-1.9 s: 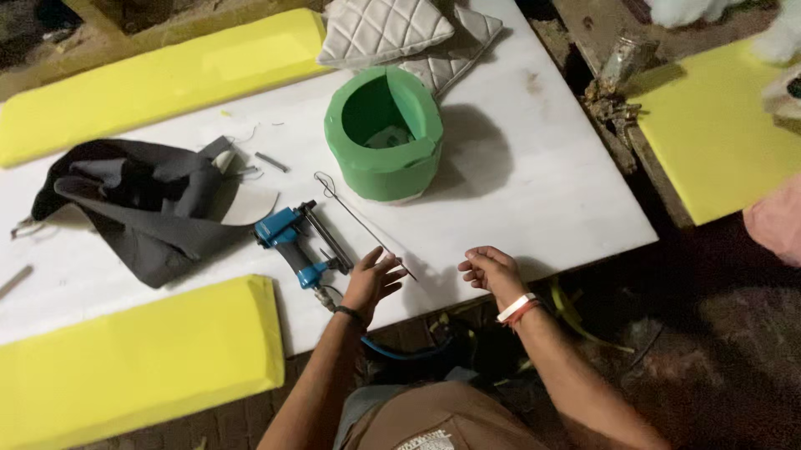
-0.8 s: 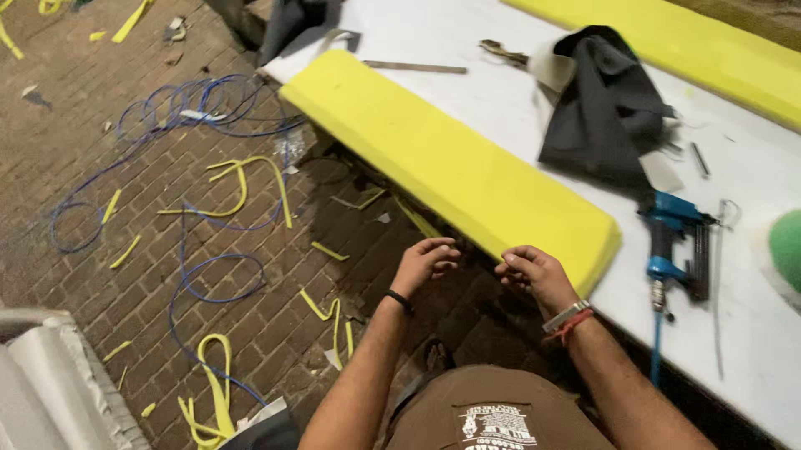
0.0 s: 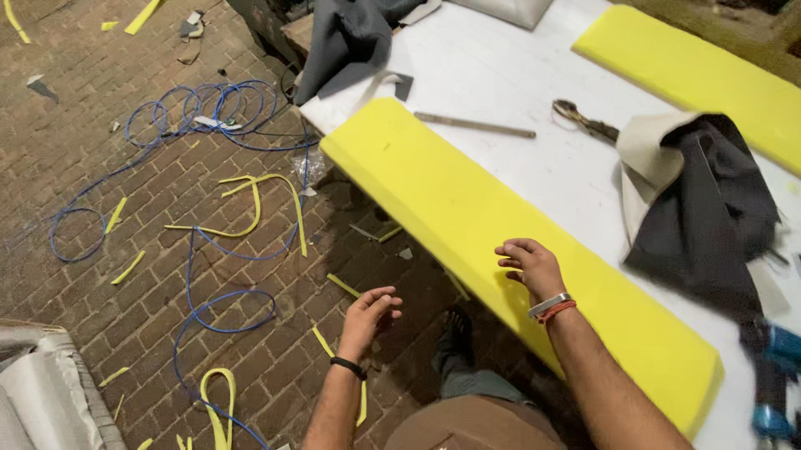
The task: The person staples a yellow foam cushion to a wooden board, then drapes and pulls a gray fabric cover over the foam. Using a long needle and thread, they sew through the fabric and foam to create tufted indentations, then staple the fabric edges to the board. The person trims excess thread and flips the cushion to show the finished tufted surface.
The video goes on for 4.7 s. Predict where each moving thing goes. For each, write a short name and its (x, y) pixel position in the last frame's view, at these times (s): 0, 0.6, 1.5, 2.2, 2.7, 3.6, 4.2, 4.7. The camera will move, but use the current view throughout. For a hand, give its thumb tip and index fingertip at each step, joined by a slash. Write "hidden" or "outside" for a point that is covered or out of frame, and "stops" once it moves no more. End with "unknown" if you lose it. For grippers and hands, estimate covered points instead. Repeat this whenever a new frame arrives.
left hand: (387, 298)/(393, 292) (397, 186)/(391, 182) (395, 175)/(392, 172) (433, 226)/(439, 221) (443, 218)/(442, 219) (524, 419)/(549, 417) (535, 373)/(549, 368) (525, 356)/(552, 330)
right hand: (510, 248)/(505, 247) (490, 209)/(490, 212) (459, 240)/(461, 245) (529, 318)/(531, 322) (625, 409)/(630, 409) outside (607, 418)/(619, 402) (615, 403)/(620, 402)

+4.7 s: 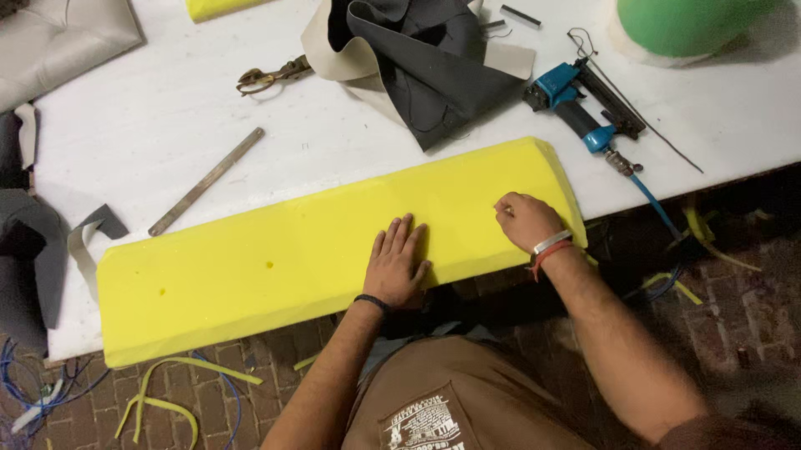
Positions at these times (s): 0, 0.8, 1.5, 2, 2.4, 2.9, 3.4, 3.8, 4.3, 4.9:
gray fabric cover with cream reverse: (411, 65) (411, 65) (380, 70) (385, 173) (415, 155) (396, 163) (377, 158) (379, 185) (378, 185) (341, 193)
left hand: (427, 262)/(420, 225) (427, 265)/(420, 224) (319, 217)/(310, 199) (336, 175)/(307, 154) (394, 180)/(426, 116) (315, 164)/(300, 154) (273, 242)/(266, 210) (292, 225)/(286, 208) (291, 242)/(278, 213) (228, 133)/(228, 93)
right hand: (500, 216)/(502, 210) (499, 200)/(505, 210) (363, 184)/(358, 178) (484, 255)/(470, 247) (497, 250)/(491, 220) (521, 228)/(541, 199) (511, 173)/(524, 156) (510, 231)/(538, 197) (324, 183)/(338, 129) (337, 222)/(336, 218)

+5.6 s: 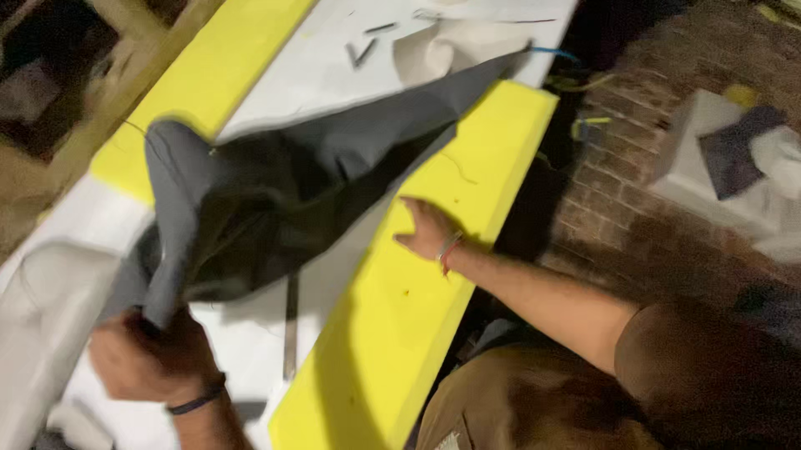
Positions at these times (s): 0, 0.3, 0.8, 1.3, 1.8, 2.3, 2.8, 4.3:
gray fabric cover with cream reverse: (313, 181) (324, 232) (313, 230) (297, 201) (287, 196) (335, 224) (337, 229) (331, 201)
left hand: (167, 298)/(149, 319) (277, 384)/(269, 371) (255, 416)/(248, 414) (235, 411)/(228, 422) (229, 402)/(216, 412) (340, 416)/(330, 425) (367, 446)/outside (319, 249)/(294, 249)
right hand: (395, 236)/(401, 194) (394, 195)/(399, 179) (330, 191)/(342, 202) (290, 231)/(292, 231) (266, 254)/(276, 256) (385, 265)/(393, 267) (415, 259)/(415, 265) (410, 91)/(415, 68)

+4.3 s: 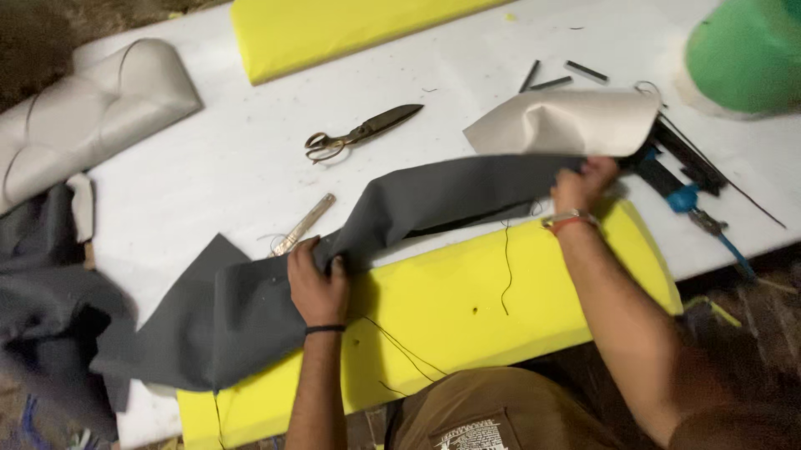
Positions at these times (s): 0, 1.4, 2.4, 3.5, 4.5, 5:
gray fabric cover with cream reverse: (388, 219) (373, 195) (395, 216) (441, 263) (425, 248) (430, 248)
left hand: (335, 259)/(316, 242) (391, 201)/(375, 208) (421, 228)/(414, 230) (439, 364)/(430, 348) (466, 276)/(444, 254) (465, 287)/(466, 285)
right hand: (561, 174)/(590, 155) (477, 159)/(487, 141) (546, 92)/(534, 100) (623, 339)/(610, 343) (483, 260)/(470, 244) (480, 252)/(477, 247)

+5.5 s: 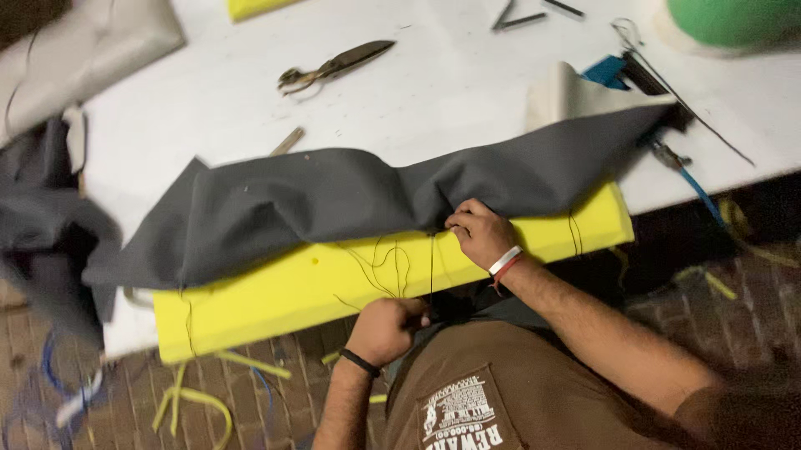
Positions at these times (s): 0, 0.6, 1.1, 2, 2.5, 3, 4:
gray fabric cover with cream reverse: (382, 200) (401, 224) (425, 205) (434, 192) (406, 186) (396, 192) (385, 191)
left hand: (412, 327)/(415, 322) (446, 298)/(453, 280) (496, 263)/(496, 216) (502, 256)/(492, 205) (393, 231)/(379, 196) (404, 252)/(381, 208) (409, 225)/(391, 186)
right hand: (454, 229)/(450, 226) (550, 253)/(556, 242) (571, 187)/(580, 188) (566, 165)/(592, 150) (546, 218)/(561, 197) (524, 212)/(519, 208) (677, 89)/(680, 72)

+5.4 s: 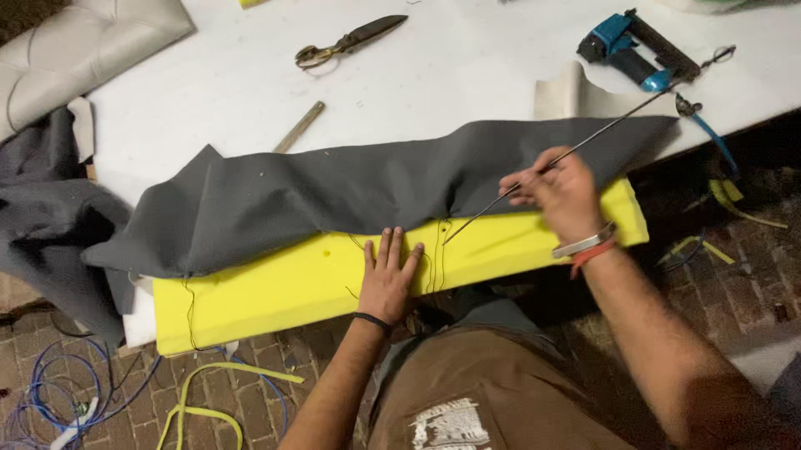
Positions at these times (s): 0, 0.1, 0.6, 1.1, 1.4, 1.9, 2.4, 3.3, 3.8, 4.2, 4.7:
gray fabric cover with cream reverse: (376, 188) (367, 199) (356, 195) stops
long upholstery needle: (582, 145) (573, 150) (467, 231) (428, 209) (415, 220) (412, 216) (414, 209) (404, 224) (413, 238) (433, 206) hidden
long yellow foam cushion with holes: (400, 260) (391, 273) (354, 274) stops
left hand: (404, 273)/(418, 242) (393, 285)/(409, 254) (393, 293)/(399, 254) (382, 269)/(390, 228) (418, 259)/(390, 238) (406, 235)/(399, 236) (422, 214)/(409, 203) (401, 258)/(398, 250) (380, 290)/(381, 281) (436, 270)/(424, 270) (411, 277)/(407, 270)
right hand: (526, 170)/(535, 162) (494, 191)/(503, 185) (427, 249)/(432, 243) (425, 204)/(419, 205) (419, 210)/(410, 206) (421, 199)/(404, 195) (420, 192)/(410, 184) (444, 181)/(424, 189) (413, 242)/(390, 231) (533, 223)/(524, 214) (511, 288)/(478, 231)

